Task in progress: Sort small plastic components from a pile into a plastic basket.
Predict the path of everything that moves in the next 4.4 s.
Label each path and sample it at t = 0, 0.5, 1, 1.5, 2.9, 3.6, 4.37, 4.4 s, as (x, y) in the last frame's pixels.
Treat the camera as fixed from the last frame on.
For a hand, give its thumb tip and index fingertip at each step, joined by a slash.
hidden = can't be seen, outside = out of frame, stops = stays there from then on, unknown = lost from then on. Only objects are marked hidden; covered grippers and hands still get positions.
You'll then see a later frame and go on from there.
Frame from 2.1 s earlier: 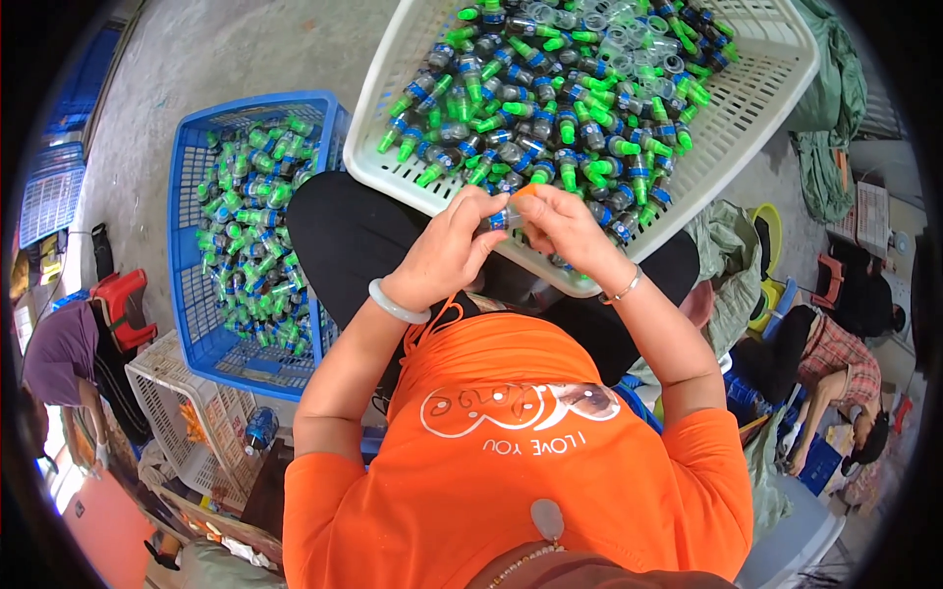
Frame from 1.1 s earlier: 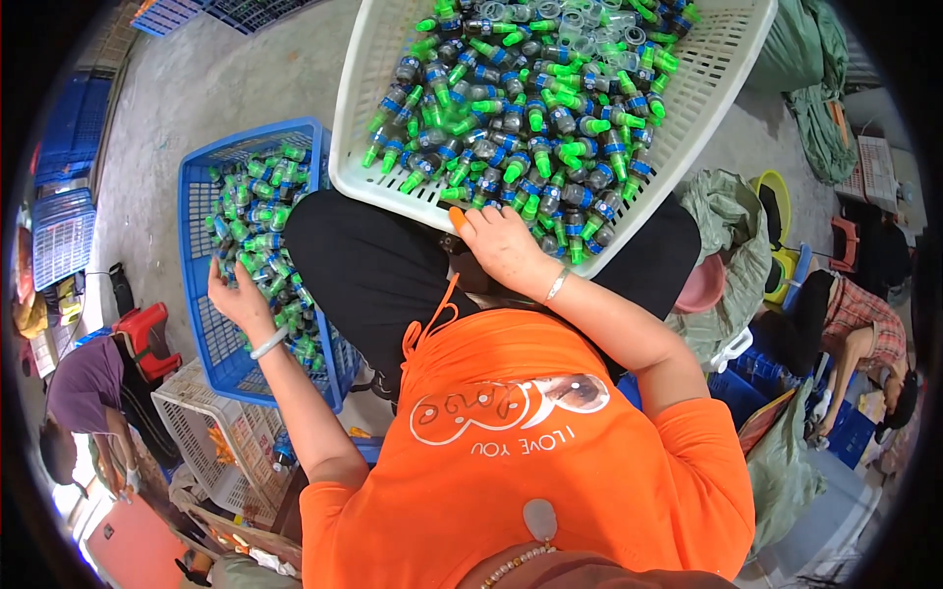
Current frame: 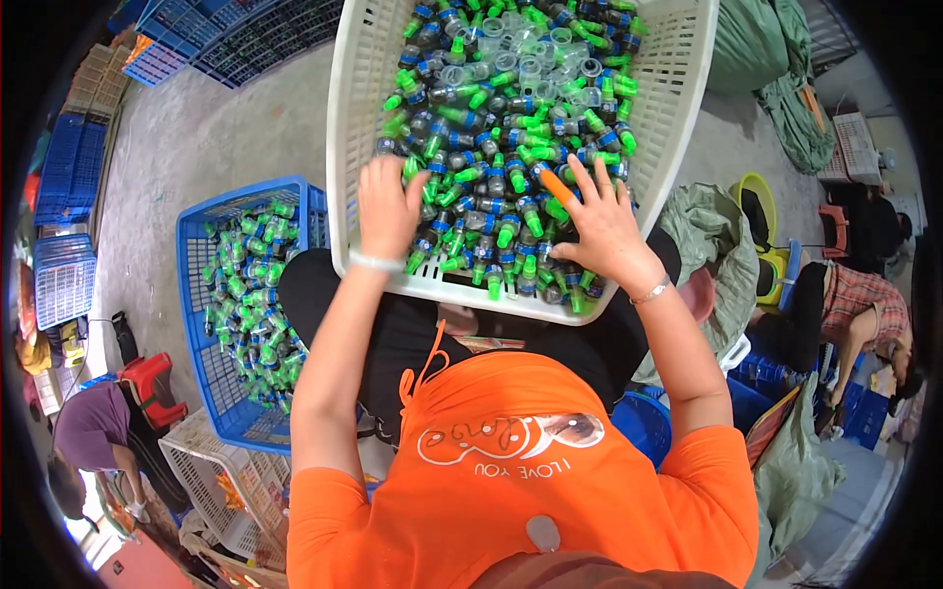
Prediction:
small green-tipped plastic bottle: hidden (519, 317) (495, 286) (457, 261) (481, 292) hidden hidden hidden
clear plastic cap: hidden hidden hidden (519, 158) (498, 289) hidden hidden hidden
left hand: (421, 175)/(408, 166) (528, 329)/(526, 308) (502, 285)/(497, 278) (451, 260)/(453, 249) (476, 307)/(473, 287) (407, 250)/(411, 220) (484, 251)/(476, 231) (485, 251)/(478, 231)
right hand: (567, 244)/(551, 177) (492, 179)/(467, 127) (549, 103)/(556, 72) (523, 150)/(520, 130) (487, 321)/(488, 281) (566, 108)/(566, 85) (507, 234)/(505, 215) (506, 235)/(504, 215)

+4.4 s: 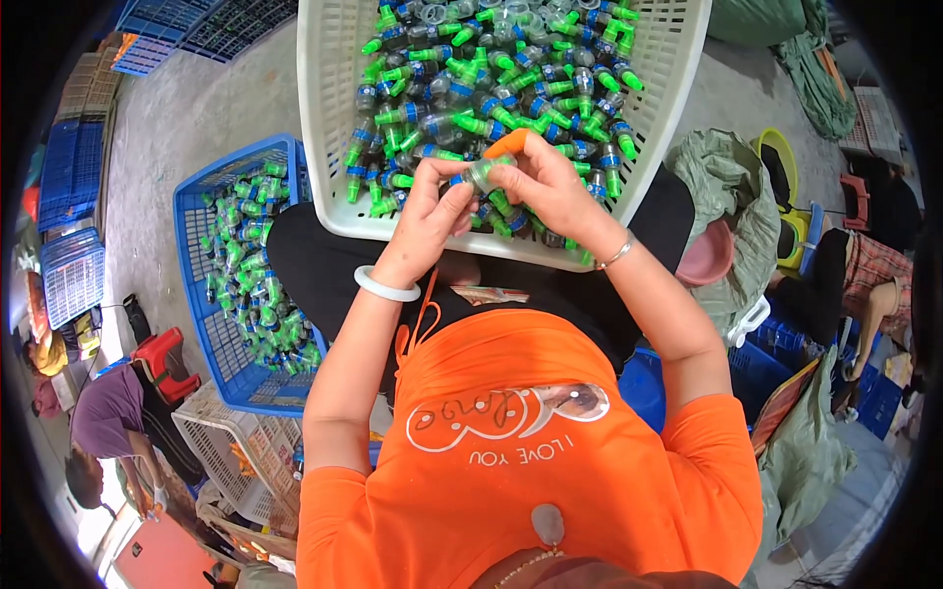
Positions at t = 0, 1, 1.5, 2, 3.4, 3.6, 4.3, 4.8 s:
small green-tipped plastic bottle: (467, 178) (425, 231) (354, 231) hidden hidden hidden hidden hidden
clear plastic cap: (486, 174) (440, 230) (370, 218) hidden hidden hidden hidden hidden
small green-tipped plastic bottle: hidden hidden hidden (429, 125) (354, 210) hidden hidden hidden
clear plastic cap: hidden hidden hidden (510, 23) (367, 197) hidden hidden hidden
small green-tipped plastic bottle: hidden hidden hidden hidden hidden hidden (405, 111) (457, 161)
clear plastic cap: hidden hidden hidden hidden hidden hidden (500, 111) (475, 155)
left hand: (470, 190)/(463, 170) (435, 240)/(422, 211) (358, 242)/(340, 226) (437, 131)/(425, 118) (354, 226)/(333, 204) (265, 250)/(250, 236) (410, 117)/(397, 97) (459, 181)/(446, 152)
right hand: (492, 172)/(490, 152) (425, 207)/(460, 234) (416, 170)/(440, 161) (500, 24)/(516, 7) (444, 171)/(455, 148) (545, 31)/(556, 15) (510, 113)/(512, 96) (479, 163)/(478, 139)

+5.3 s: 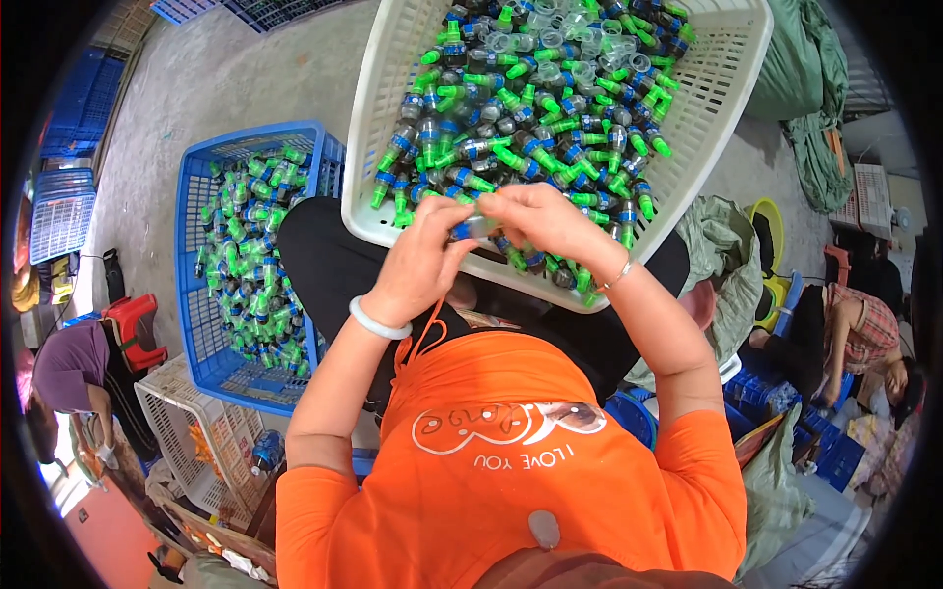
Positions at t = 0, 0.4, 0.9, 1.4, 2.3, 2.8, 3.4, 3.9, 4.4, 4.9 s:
small green-tipped plastic bottle: hidden hidden (477, 149) (494, 193) hidden hidden hidden hidden hidden hidden
clear plastic cap: hidden hidden (550, 136) (513, 190) hidden hidden hidden hidden hidden hidden
small green-tipped plastic bottle: hidden hidden hidden hidden hidden (464, 167) (489, 202) (484, 213) (275, 228) hidden
clear plastic cap: hidden hidden hidden hidden hidden (552, 136) (502, 195) (501, 213) (282, 213) hidden
left hand: (470, 246)/(467, 208) (338, 220)/(328, 201) (485, 164)/(480, 136) (489, 205)/(480, 178) (361, 207)/(355, 186) (461, 181)/(460, 156) (502, 215)/(482, 186) (478, 226)/(475, 197) (285, 234)/(265, 222) (474, 185)/(476, 158)
right hand: (483, 202)/(493, 226) (539, 70)/(547, 50) (546, 142)/(549, 123) (510, 202)/(515, 175) (577, 77)/(593, 62) (542, 135)/(562, 96) (510, 165)/(513, 160) (494, 223)/(501, 202) (566, 86)/(588, 66) (595, 71)/(604, 48)

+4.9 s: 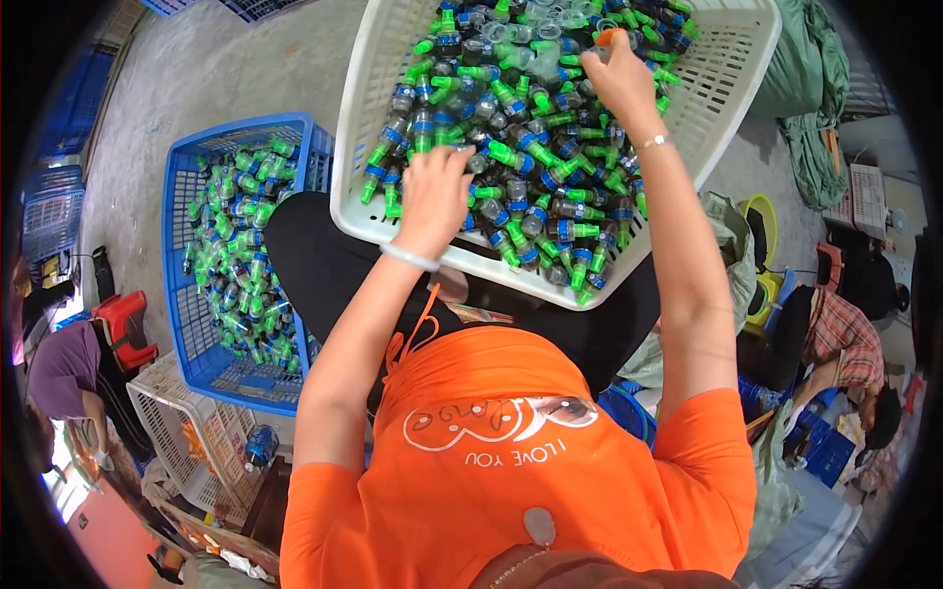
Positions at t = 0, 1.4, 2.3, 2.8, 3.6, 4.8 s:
white plastic basket: (538, 112) (538, 112) (536, 104) (533, 115) (522, 119) (538, 40)
clear plastic cap: (597, 53) (476, 214) hidden hidden hidden hidden
left hand: (469, 180)/(471, 152) (447, 173)/(453, 158) (352, 239)/(331, 205) (441, 252)/(454, 237) (454, 219)/(472, 205) (457, 223)/(470, 201)
right hand: (596, 65)/(606, 42) (468, 226)/(475, 196) (493, 272)/(482, 252) (499, 269)/(489, 255) (518, 253)/(516, 246) (465, 267)/(459, 261)

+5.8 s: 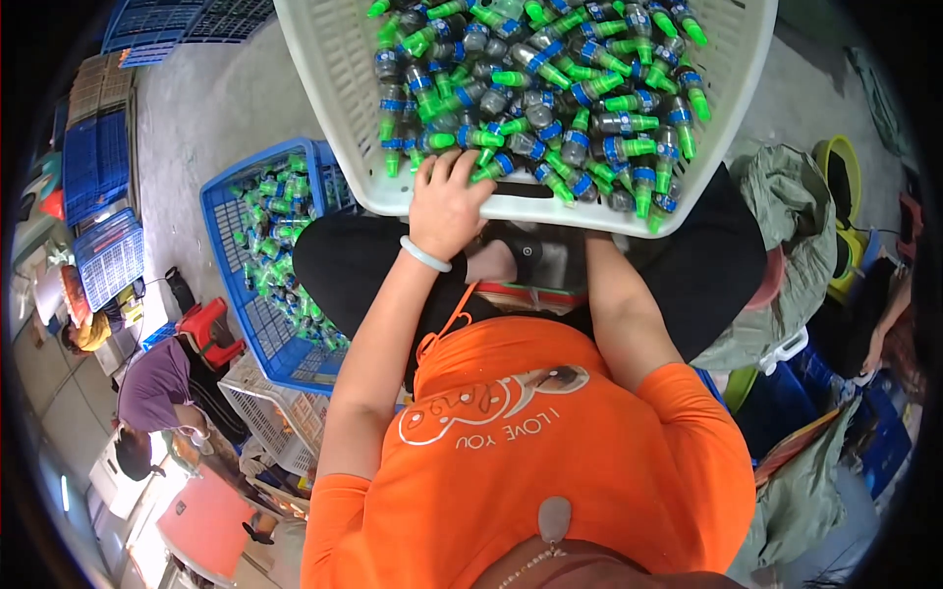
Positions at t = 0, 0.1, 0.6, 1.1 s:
white plastic basket: (533, 81) (527, 85) outside outside
left hand: (480, 210)/(487, 189) (476, 214)/(482, 191) (461, 222)/(480, 191) (467, 203)/(483, 182)
right hand: (559, 208)/(563, 194) (550, 213)/(554, 198) (508, 212)/(514, 201) (500, 208)/(501, 198)

